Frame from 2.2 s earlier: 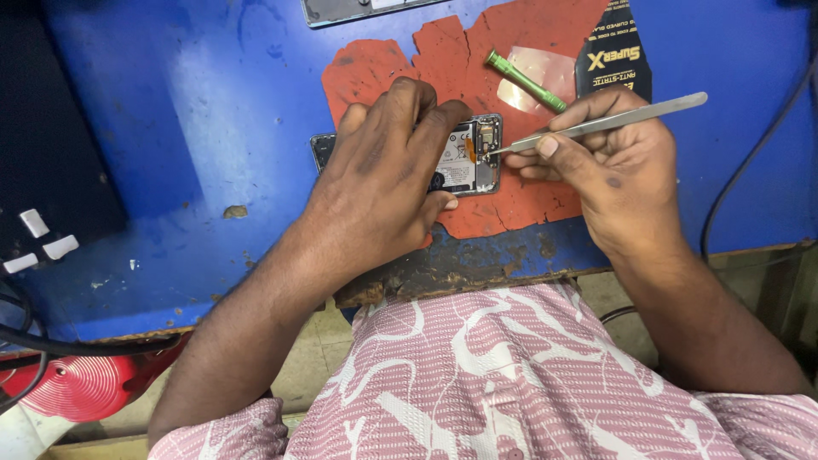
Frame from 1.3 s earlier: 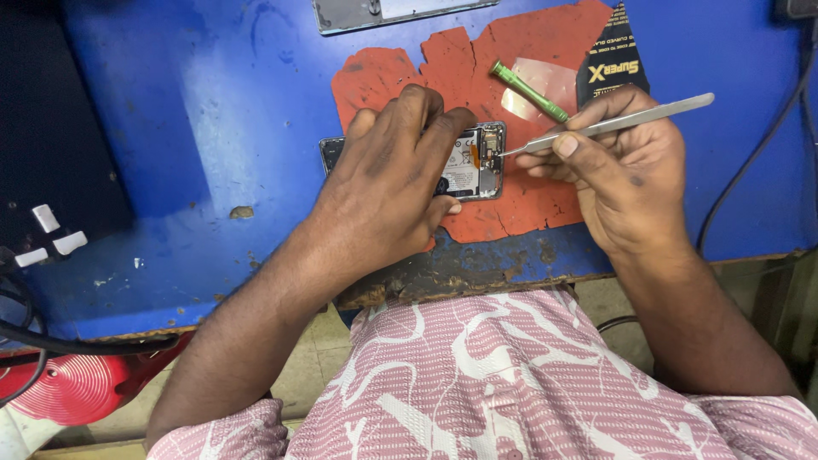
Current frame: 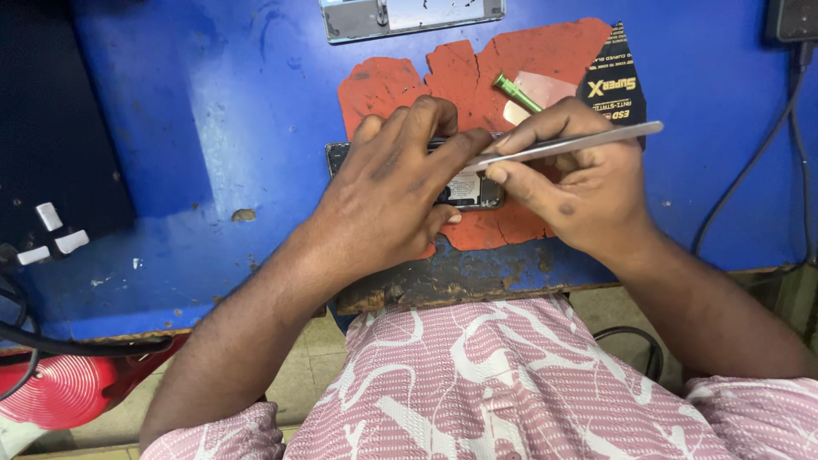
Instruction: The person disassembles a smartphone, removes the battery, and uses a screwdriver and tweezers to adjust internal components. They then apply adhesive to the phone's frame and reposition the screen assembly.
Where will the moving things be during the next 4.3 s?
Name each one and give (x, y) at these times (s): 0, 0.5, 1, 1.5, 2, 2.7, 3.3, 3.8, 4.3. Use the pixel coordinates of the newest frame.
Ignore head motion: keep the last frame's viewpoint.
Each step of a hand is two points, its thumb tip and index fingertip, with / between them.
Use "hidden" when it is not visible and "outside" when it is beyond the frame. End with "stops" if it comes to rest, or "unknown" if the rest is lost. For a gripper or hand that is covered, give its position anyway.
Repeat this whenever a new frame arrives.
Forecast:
metal tweezers: (565, 146) (624, 70) (626, 78) (555, 66) (592, 74) (547, 63) (543, 65) (527, 58) (561, 28)
left hand: (448, 216)/(484, 137) (445, 217)/(480, 152) (438, 190)/(473, 152) (446, 190)/(468, 164) (450, 190)/(465, 168) (443, 188)/(469, 166) (436, 194)/(474, 162) (438, 204)/(487, 143) (453, 216)/(473, 146)
right hand: (503, 166)/(520, 144) (567, 100)/(597, 73) (555, 121)/(584, 80) (545, 96)/(540, 76) (536, 117)/(556, 109) (538, 94)/(532, 83) (533, 91)/(532, 75) (518, 71)/(516, 49) (611, 23)/(599, 39)

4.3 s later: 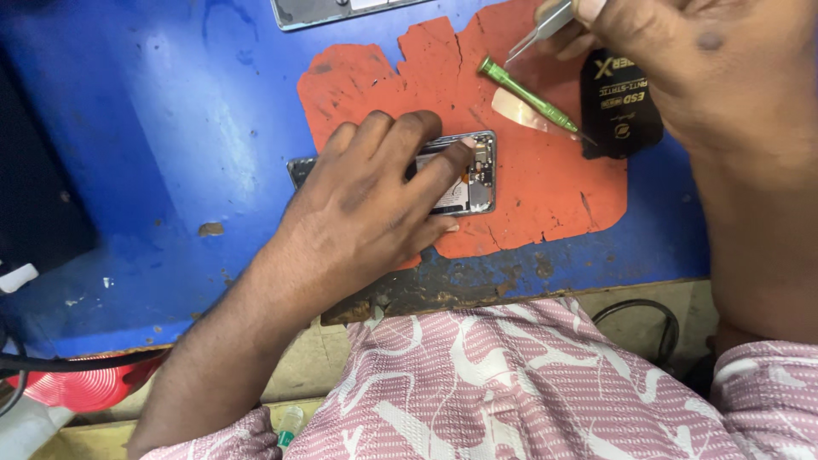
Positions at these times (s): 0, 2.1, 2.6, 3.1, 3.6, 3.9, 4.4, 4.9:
opened smartphone body: (394, 180) (385, 120) (254, 133) outside outside outside outside outside
metal tweezers: (557, 18) (497, 141) stops
phone screen panel with copper backing: hidden (393, 118) (261, 135) outside outside outside outside outside
left hand: (443, 227)/(462, 153) outside outside outside outside outside outside outside
right hand: (615, 11)/(601, 29) (430, 158)/(397, 143) (274, 183)/(249, 138) outside outside outside outside outside

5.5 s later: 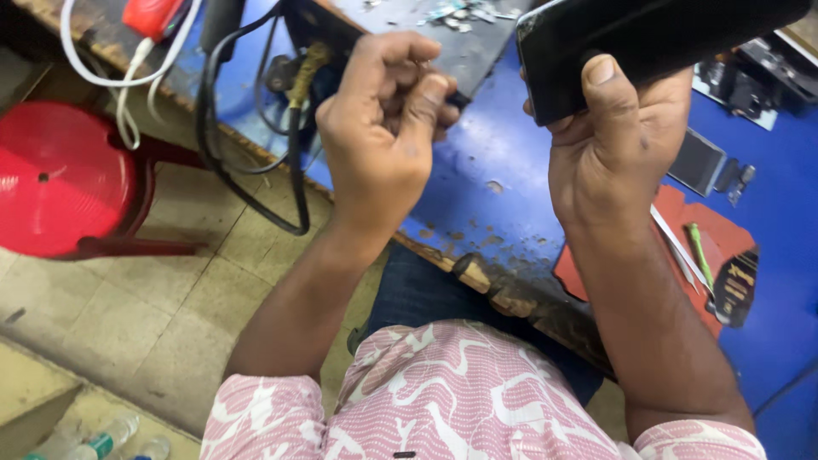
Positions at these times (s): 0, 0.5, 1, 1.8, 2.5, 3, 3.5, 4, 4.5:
opened smartphone body: (658, 36) (806, 178) outside (817, 235) outside (801, 188) (659, 133) (678, 135) (665, 136)
phone screen panel with copper backing: (658, 38) (805, 180) outside (816, 237) outside (801, 188) hidden hidden hidden
small charging circuit board: hidden hidden hidden hidden hidden hidden (672, 186) (682, 198) (675, 204)
small SIM card tray: hidden hidden (746, 194) (702, 195) (724, 166) (742, 140) hidden hidden hidden
left hand: (447, 72)/(440, 55) (638, 161)/(650, 151) (712, 194)/(724, 188) (679, 187)/(687, 192) (653, 132)/(650, 128) (734, 223)/(767, 155) (659, 152)/(672, 120) (675, 171)/(685, 116) (669, 199)/(667, 130)
right hand: (597, 72)/(610, 31) (706, 198)/(773, 169) (768, 241)/outside (720, 235)/(792, 237) (793, 222)/outside (705, 212)/(760, 202) (769, 212)/(772, 206) (656, 244)/(671, 229) (667, 245)/(689, 232)

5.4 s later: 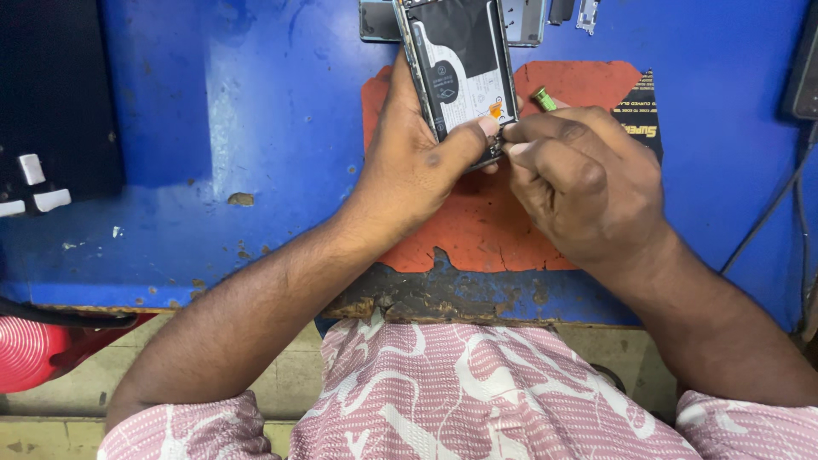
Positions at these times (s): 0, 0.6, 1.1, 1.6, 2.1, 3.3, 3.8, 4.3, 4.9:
opened smartphone body: (456, 66) (458, 67) (452, 64) (449, 62) (454, 58) (444, 52) (457, 60) (465, 65) (465, 68)
metal tweezers: (521, 171) (521, 171) (521, 171) (521, 171) (521, 171) (721, 132) (696, 153) (684, 88) (655, 90)
small charging circuit board: (495, 146) (496, 147) (493, 143) (510, 135) (516, 135) (503, 135) (512, 144) (515, 152) (512, 158)
left hand: (483, 122)/(454, 35) (485, 123)/(454, 40) (481, 119)/(459, 48) (487, 119)/(453, 39) (491, 121)/(459, 49) (471, 117)/(446, 32) (482, 131)/(456, 45) (488, 139)/(461, 57) (480, 141)/(459, 45)
right hand: (505, 138)/(540, 145) (508, 132)/(542, 140) (506, 139)/(539, 143) (530, 143)/(595, 109) (539, 125)/(603, 81) (683, 126)/(724, 114) (614, 144)/(663, 125) (630, 104)/(656, 79) (615, 105)/(634, 92)

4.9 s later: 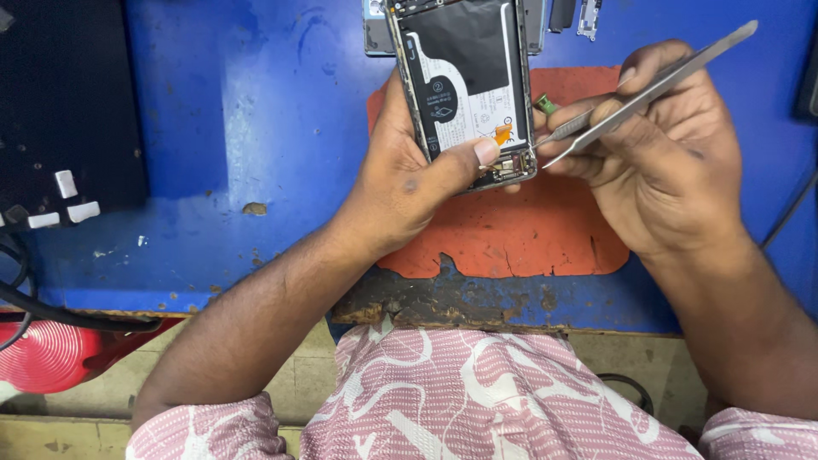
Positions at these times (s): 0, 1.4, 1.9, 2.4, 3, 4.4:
opened smartphone body: (463, 79) (466, 83) (475, 88) (470, 85) (445, 60) (464, 70)
metal tweezers: (649, 96) (642, 100) (642, 104) (672, 92) (669, 96) (637, 90)
small charging circuit board: (511, 165) (511, 172) (515, 176) (517, 175) (512, 137) (521, 158)
left hand: (480, 149)/(456, 57) (488, 169)/(476, 75) (476, 168)/(482, 63) (477, 166)/(474, 71) (479, 140)/(444, 51) (485, 154)/(457, 57)
right hand: (614, 110)/(634, 96) (611, 117)/(627, 105) (622, 116)/(629, 109) (646, 115)/(660, 88) (591, 173)/(587, 146) (555, 164)/(564, 152)

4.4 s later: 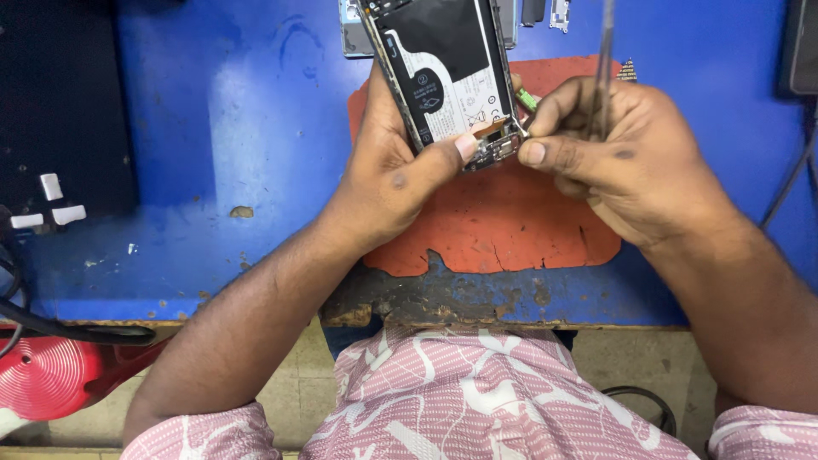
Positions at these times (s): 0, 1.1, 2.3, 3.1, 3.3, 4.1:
opened smartphone body: (438, 64) (420, 55) (438, 70) (576, 68) (566, 54) (532, 107)
metal tweezers: (603, 70) (601, 70) (660, 65) (785, 35) outside (579, 174)
phone screen panel with copper backing: hidden hidden hidden (575, 79) (566, 63) (544, 100)
small charging circuit board: (500, 147) (528, 130) hidden hidden hidden (501, 95)
left hand: (465, 145)/(431, 51) (435, 109)/(415, 12) (454, 125)/(447, 49) (397, 83)/(430, 118) (416, 78)/(442, 101) (477, 127)/(509, 111)
right hand: (534, 150)/(542, 138) (542, 116)/(553, 96) (551, 118)/(556, 103) (670, 100)/(702, 73) (651, 69)/(670, 67) (572, 100)/(580, 92)

